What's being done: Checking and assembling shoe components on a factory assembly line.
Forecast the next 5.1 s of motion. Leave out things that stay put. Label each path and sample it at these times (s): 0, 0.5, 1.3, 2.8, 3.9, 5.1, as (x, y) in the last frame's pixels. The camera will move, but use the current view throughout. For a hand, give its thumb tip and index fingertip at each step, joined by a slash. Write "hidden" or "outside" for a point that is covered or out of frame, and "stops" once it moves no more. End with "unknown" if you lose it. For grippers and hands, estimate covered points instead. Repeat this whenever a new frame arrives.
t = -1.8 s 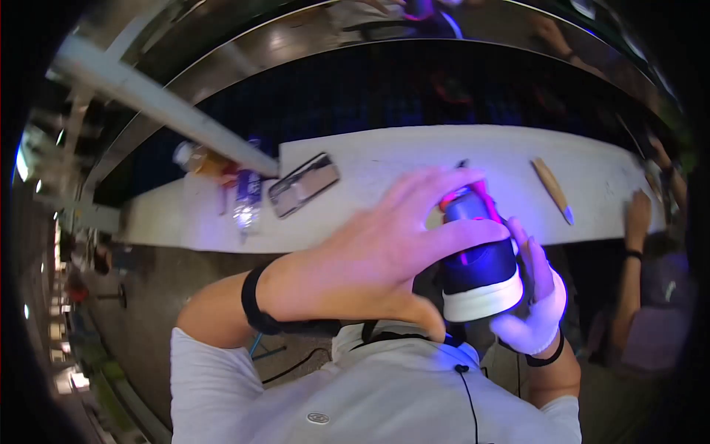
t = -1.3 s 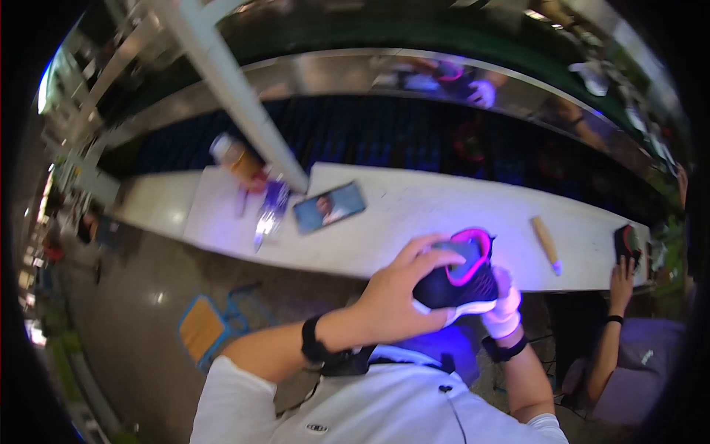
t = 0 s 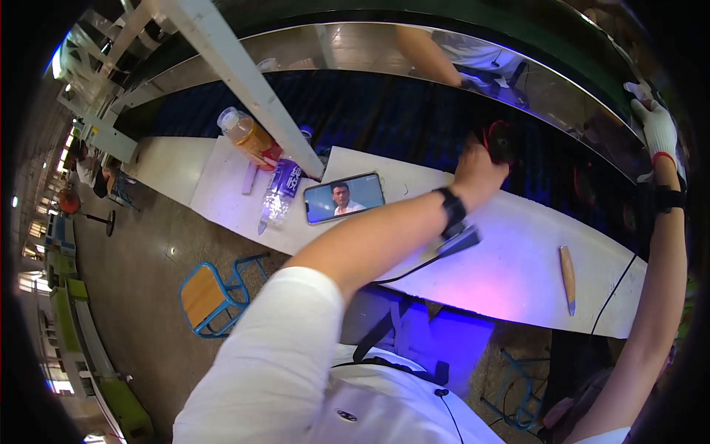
black and pink shoe upper: (501, 142) (504, 177) (475, 251) (487, 337) (528, 362) (415, 296)
white and black shoe sole: (640, 95) (638, 90) (647, 282) (471, 367) (426, 382) (369, 326)
left hand: (504, 164)/(478, 134) (508, 158)/(505, 161) (447, 269)/(465, 234) (455, 398)/(441, 352) (439, 408)/(453, 357) (355, 343)/(362, 265)
right hand: (636, 97)/(642, 103) (634, 93)/(634, 97) (632, 350)/(650, 339) (462, 388)/(499, 363) (413, 389)/(447, 366) (400, 320)/(422, 314)

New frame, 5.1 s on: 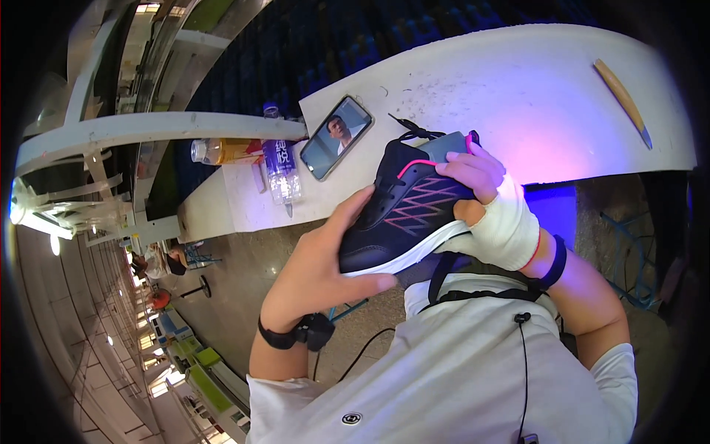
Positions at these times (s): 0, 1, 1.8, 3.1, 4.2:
black and pink shoe upper: (408, 202) (549, 196) (568, 203) (545, 141) (508, 82)
white and black shoe sole: (422, 251) (553, 261) (564, 273) (606, 136) (556, 77)
left hand: (396, 280)/(370, 193) (525, 251)/(524, 213) (572, 285)/(556, 244) (548, 201)/(539, 60) (539, 145)/(478, 64)
right hand: (449, 231)/(467, 213) (562, 363)/(611, 237) (585, 313)/(624, 269) (632, 140)/(571, 65) (543, 13)/(490, 15)

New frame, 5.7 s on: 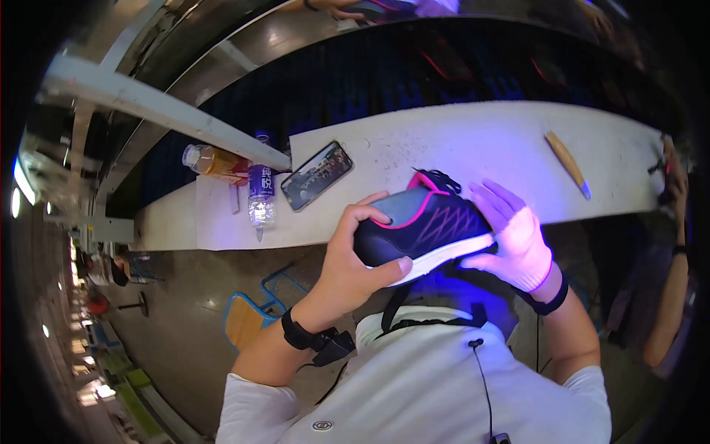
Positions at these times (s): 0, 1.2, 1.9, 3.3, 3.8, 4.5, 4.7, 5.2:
black and pink shoe upper: (446, 64) (446, 64) (444, 79) (466, 181) (500, 221) (480, 249) (486, 250) (448, 229)
white and black shoe sole: hidden hidden outside (573, 217) (498, 267) (478, 319) (475, 317) (424, 277)
left hand: (412, 264)/(389, 214) (393, 229)/(371, 197) (440, 70)/(439, 75) (510, 195)/(486, 146) (470, 280)/(461, 258) (466, 348)/(448, 309) (467, 348)/(459, 282) (404, 309)/(395, 248)
right hand: (464, 259)/(475, 196) outside outside (616, 242)/(610, 207) (501, 292)/(531, 255) (467, 333)/(510, 304) (461, 328)/(503, 300) (433, 270)/(458, 246)

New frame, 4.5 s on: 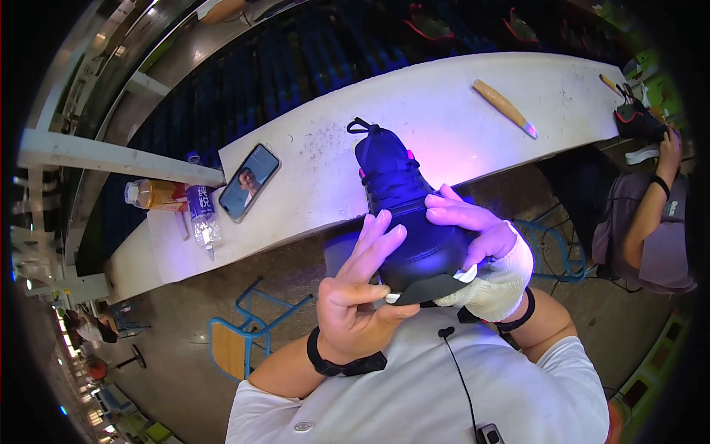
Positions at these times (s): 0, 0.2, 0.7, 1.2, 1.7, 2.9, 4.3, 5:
black and pink shoe upper: (404, 211) (407, 209) (356, 200) (337, 207) (327, 217) (437, 186) (426, 160) (377, 145)
white and black shoe sole: (430, 287) (423, 286) (359, 256) (342, 262) (347, 254) (470, 239) (426, 200) (457, 127)
left hand: (425, 322)/(393, 284) (419, 323)/(388, 252) (327, 294)/(310, 232) (329, 286)/(308, 247) (334, 273)/(285, 217) (479, 253)/(448, 233) (398, 214)/(396, 179) (436, 201)/(393, 99)
right hand: (424, 306)/(463, 263) (416, 302)/(453, 261) (378, 248)/(395, 216) (367, 253)/(395, 213) (363, 241)/(368, 225) (492, 285)/(508, 192) (461, 216)/(471, 189) (455, 131)/(400, 67)

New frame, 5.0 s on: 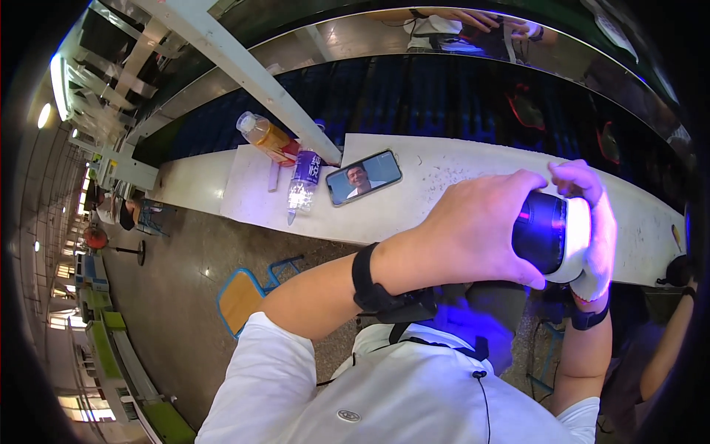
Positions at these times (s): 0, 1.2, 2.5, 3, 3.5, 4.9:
black and pink shoe upper: (537, 231) (581, 258) (672, 205) hidden hidden hidden
white and black shoe sole: (575, 239) (597, 253) (629, 250) hidden hidden hidden
black and pink shoe upper: (526, 111) (526, 111) (526, 111) (526, 111) (526, 111) (500, 209)
left hand: (531, 283)/(539, 189) (556, 303)/(570, 224) (494, 341)/(514, 232) (434, 296)/(429, 254) (427, 280)/(420, 252) (476, 240)/(474, 193)
right hand: (583, 248)/(556, 168) (621, 255)/(590, 213) (653, 250)/(655, 219) unknown

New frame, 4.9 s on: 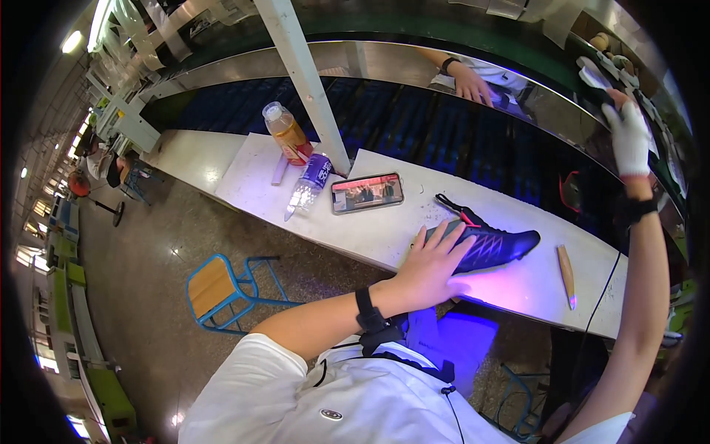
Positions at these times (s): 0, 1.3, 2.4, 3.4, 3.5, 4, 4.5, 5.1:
black and pink shoe upper: (486, 245) (500, 265) (475, 296) (423, 275) (420, 273) (408, 272) (421, 275) (510, 305)
white and black shoe sole: (599, 80) (507, 319) (465, 352) (404, 320) (403, 316) (403, 302) (412, 314) (502, 343)
left hand: (458, 270)/(465, 228) (490, 311)/(489, 287) (462, 366)/(474, 321) (389, 329)/(399, 294) (376, 324)/(383, 292) (383, 311)/(379, 244) (402, 325)/(431, 246) (486, 350)/(487, 320)
right hand: (610, 107)/(613, 93) (519, 340)/(537, 324) (443, 362)/(485, 351) (439, 304)/(451, 290) (431, 301)/(451, 284) (424, 294)/(432, 290) (427, 300)/(460, 293) (505, 379)/(545, 326)

